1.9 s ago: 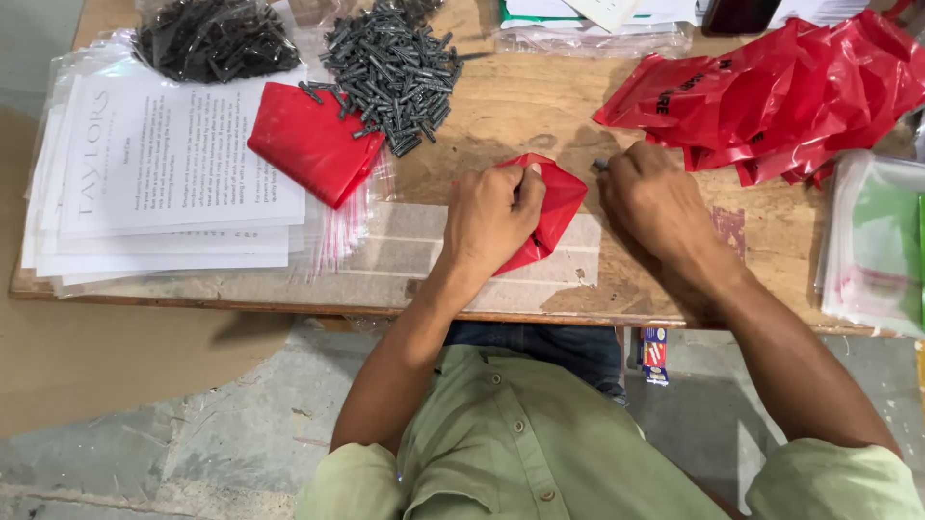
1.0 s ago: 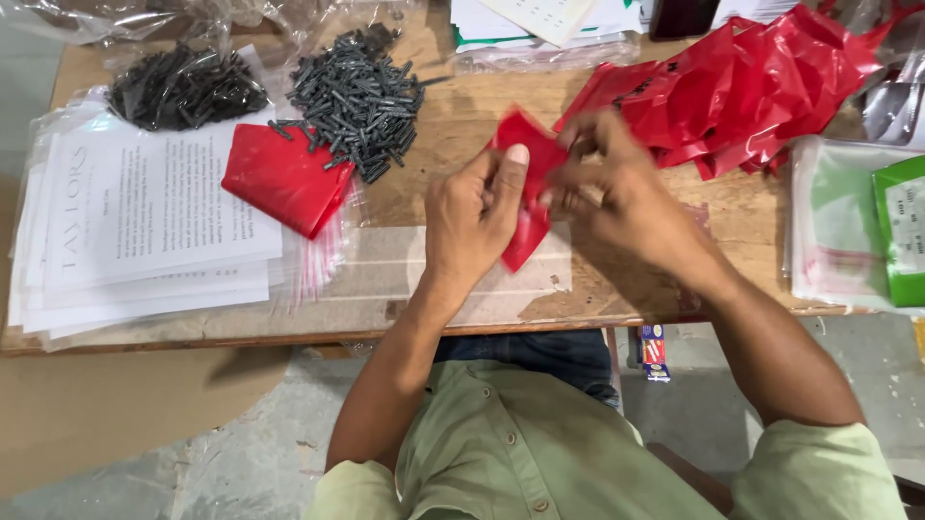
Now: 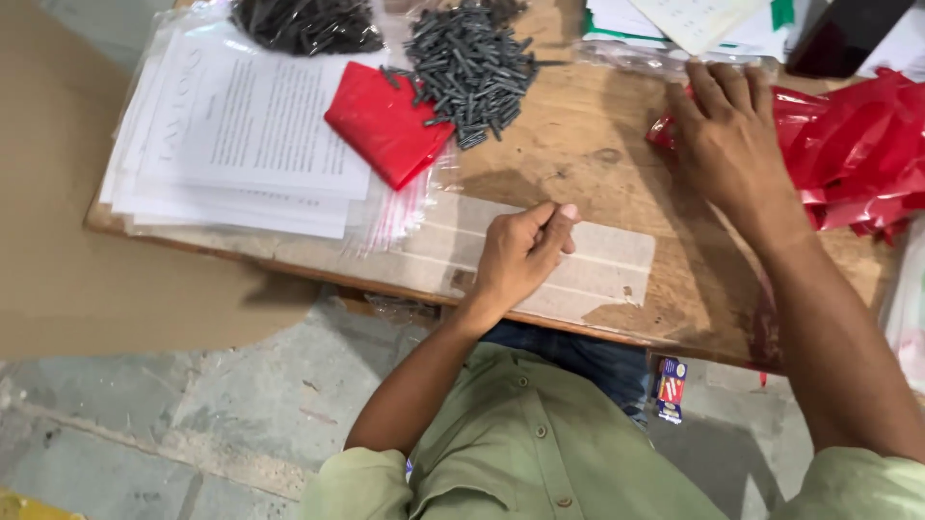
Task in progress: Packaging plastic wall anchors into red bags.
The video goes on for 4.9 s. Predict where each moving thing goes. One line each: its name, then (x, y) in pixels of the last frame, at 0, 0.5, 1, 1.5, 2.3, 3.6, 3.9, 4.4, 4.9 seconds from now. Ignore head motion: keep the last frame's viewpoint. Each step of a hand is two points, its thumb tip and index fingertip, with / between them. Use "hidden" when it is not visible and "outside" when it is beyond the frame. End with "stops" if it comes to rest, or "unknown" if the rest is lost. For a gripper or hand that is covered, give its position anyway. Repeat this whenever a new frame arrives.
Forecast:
bunch of grey wall anchors: hidden (514, 145) (579, 200) (564, 193) hidden (570, 199) (570, 199) (578, 199) (575, 226)
left hand: (572, 214)/(573, 224) (544, 210)/(555, 217) (560, 224)/(557, 188) (565, 235)/(566, 206) (559, 236)/(554, 220) (542, 214)/(540, 204) (545, 219)/(543, 200) (585, 217)/(575, 169) (554, 231)/(573, 212)
right hand: (667, 140)/(670, 92) (530, 160)/(521, 136) (594, 206)/(570, 180) (588, 196)/(576, 181) (476, 142)/(480, 129) (538, 177)/(535, 161) (605, 184)/(593, 161) (598, 169)/(588, 136) (569, 159)/(558, 139)

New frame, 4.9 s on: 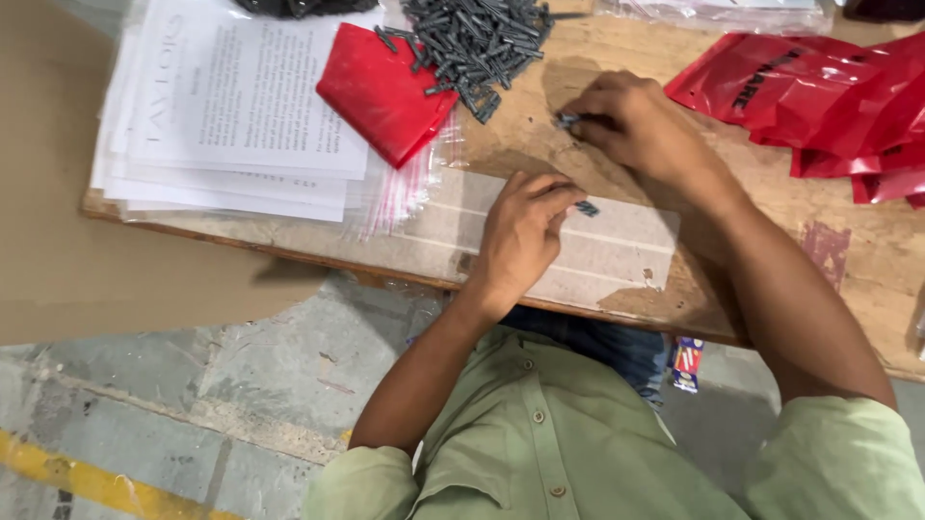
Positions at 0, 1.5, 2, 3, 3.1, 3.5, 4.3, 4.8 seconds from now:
left hand: (562, 210)/(583, 191) (549, 223)/(546, 207) (576, 255)/(557, 194) (573, 259)/(558, 209) (574, 259)/(560, 211) (566, 244)/(553, 210) (522, 210)/(517, 191) (518, 211)/(513, 191)
right hand: (579, 128)/(568, 104) (591, 201)/(573, 175) (568, 171)/(551, 140) (514, 172)/(460, 160) (539, 159)/(484, 155) (588, 164)/(507, 161) (490, 123)/(478, 98) (534, 85)/(526, 78)

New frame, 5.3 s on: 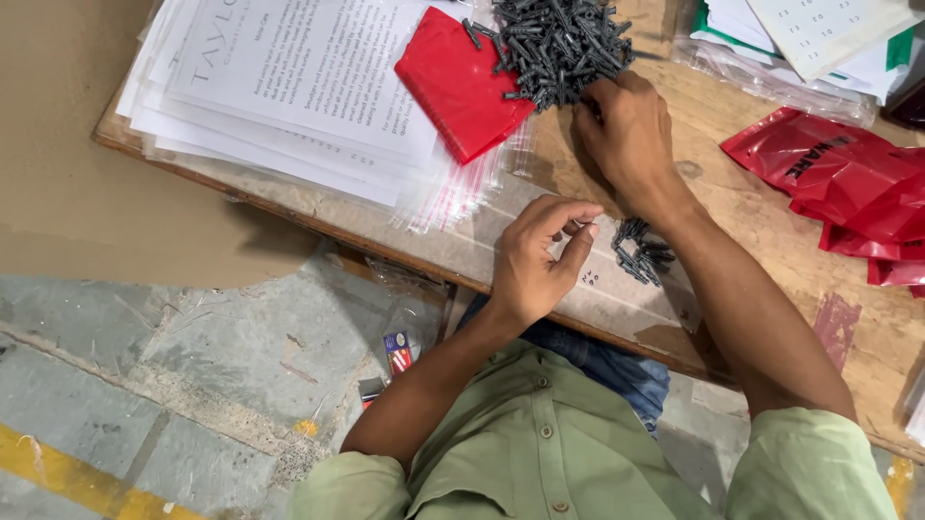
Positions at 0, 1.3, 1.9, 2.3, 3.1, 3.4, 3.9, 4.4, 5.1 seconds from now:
bunch of grey wall anchors: (640, 251) (640, 251) (640, 251) (640, 251) (640, 251) (656, 241) (672, 226) (669, 230) (756, 225)
left hand: (594, 228)/(599, 208) (604, 227)/(606, 207) (601, 227)/(605, 206) (600, 227)/(604, 206) (605, 230)/(609, 210) (611, 230)/(614, 208) (620, 232)/(623, 210) (625, 235)/(632, 215) (673, 269)/(679, 227)
right hand: (583, 108)/(590, 96) (641, 187)/(621, 160) (676, 205)/(662, 184) (575, 110)/(587, 94) (655, 186)/(649, 164) (698, 223)/(678, 197) (640, 257)/(649, 222) (637, 245)/(663, 242) (734, 198)/(726, 215)

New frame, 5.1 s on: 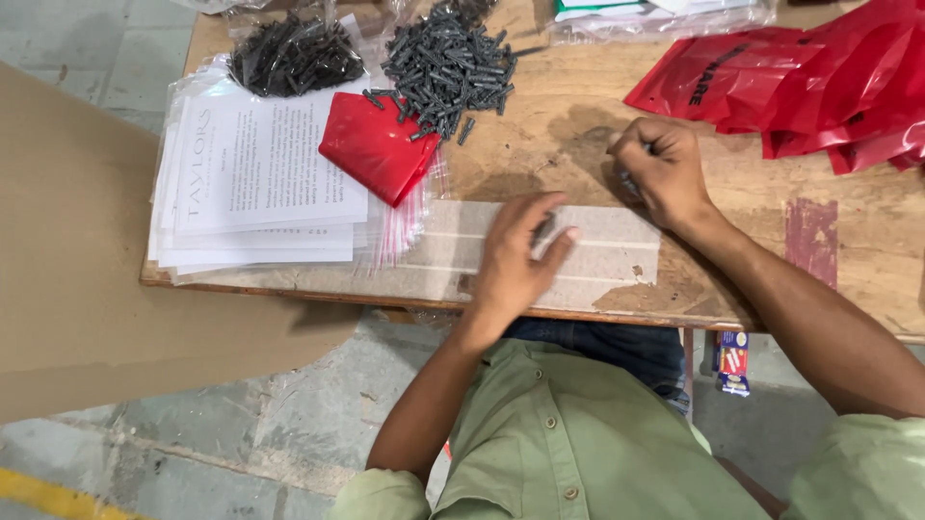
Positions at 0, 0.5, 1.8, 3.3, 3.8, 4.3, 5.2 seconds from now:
red plastic hardware bag: (377, 147) (377, 147) (330, 161) (559, 179) (575, 175) (585, 162) (581, 145)
bunch of grey wall anchors: (636, 166) (613, 173) (597, 190) (709, 226) (659, 239) (643, 203) (632, 170)
left hand: (578, 233)/(564, 196) (621, 154)/(619, 127) (322, 176)/(327, 176) (597, 208)/(582, 201) (610, 202)/(611, 188) (626, 198)/(626, 182) (618, 169)/(606, 157)
right hand: (614, 151)/(617, 167) (628, 154)/(606, 165) (628, 148)/(595, 137) (731, 193)/(694, 172) (674, 206)/(628, 197) (652, 172)/(630, 169) (636, 128)/(604, 126)

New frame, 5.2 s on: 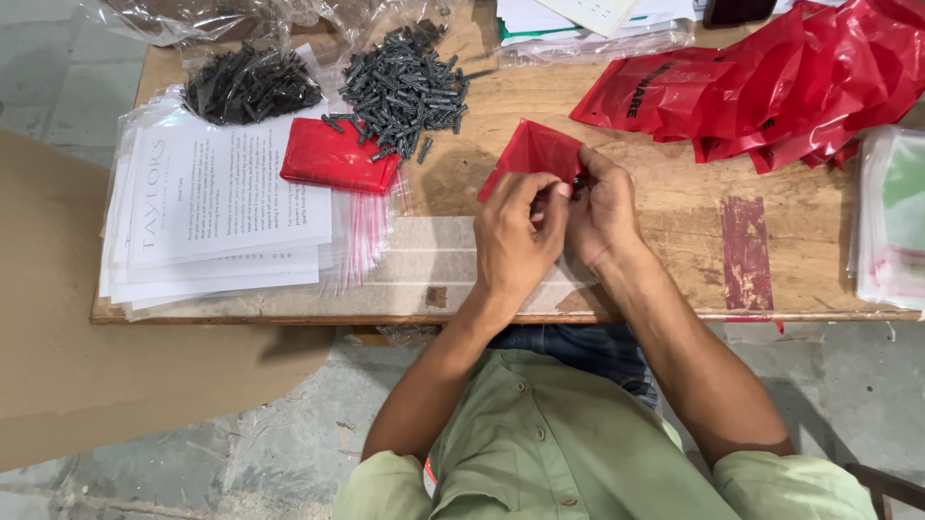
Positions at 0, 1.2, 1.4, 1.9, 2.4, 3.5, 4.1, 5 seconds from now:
red plastic hardware bag: (538, 166) (559, 178) (563, 175) (547, 159) (735, 142) (875, 146) (762, 185) (762, 185)
left hand: (567, 187)/(556, 176) (530, 161)/(541, 165) (527, 159)/(540, 163) (554, 180)/(550, 154) (563, 221)/(547, 186) (540, 211)/(538, 193) (376, 198)/(361, 176) (412, 196)/(401, 172)
right hand: (585, 148)/(555, 148) (603, 187)/(597, 155) (625, 181)/(640, 115) (576, 173)/(556, 132) (839, 124)/(801, 93) (781, 204)/(789, 188) (552, 221)/(532, 172) (502, 186)/(476, 158)

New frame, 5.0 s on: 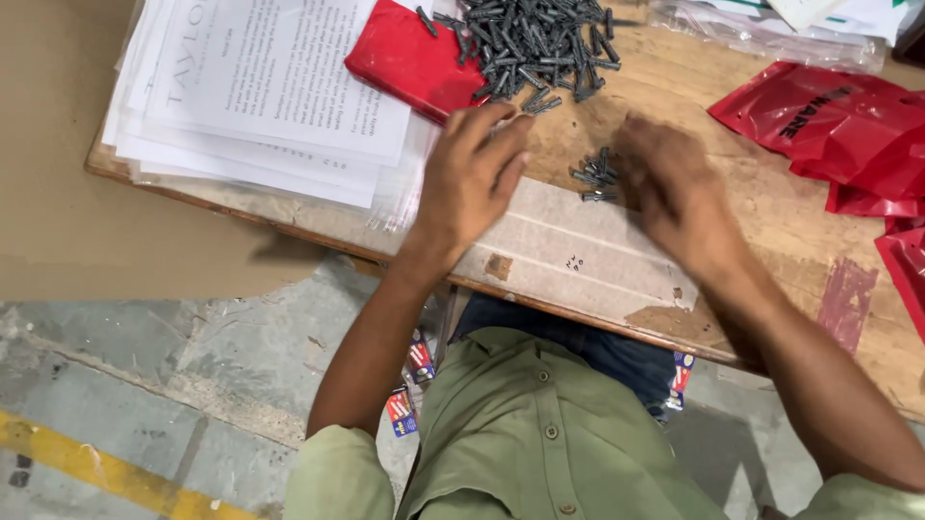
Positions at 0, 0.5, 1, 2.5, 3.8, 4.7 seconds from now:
bunch of grey wall anchors: (597, 175) (605, 183) (601, 214) (594, 226) (657, 248) hidden
few grey wall anchors: (543, 105) (543, 105) (543, 105) (543, 105) (543, 105) (550, 163)
left hand: (522, 150)/(522, 117) (586, 191)/(591, 162) (578, 225)/(612, 194) (564, 184)/(581, 142) (529, 151)/(530, 121) (547, 172)/(557, 128)
right hand: (633, 176)/(622, 135) (626, 179)/(604, 148) (685, 237)/(666, 212) (593, 254)/(609, 171) (661, 269)/(654, 218) (607, 186)/(597, 164)

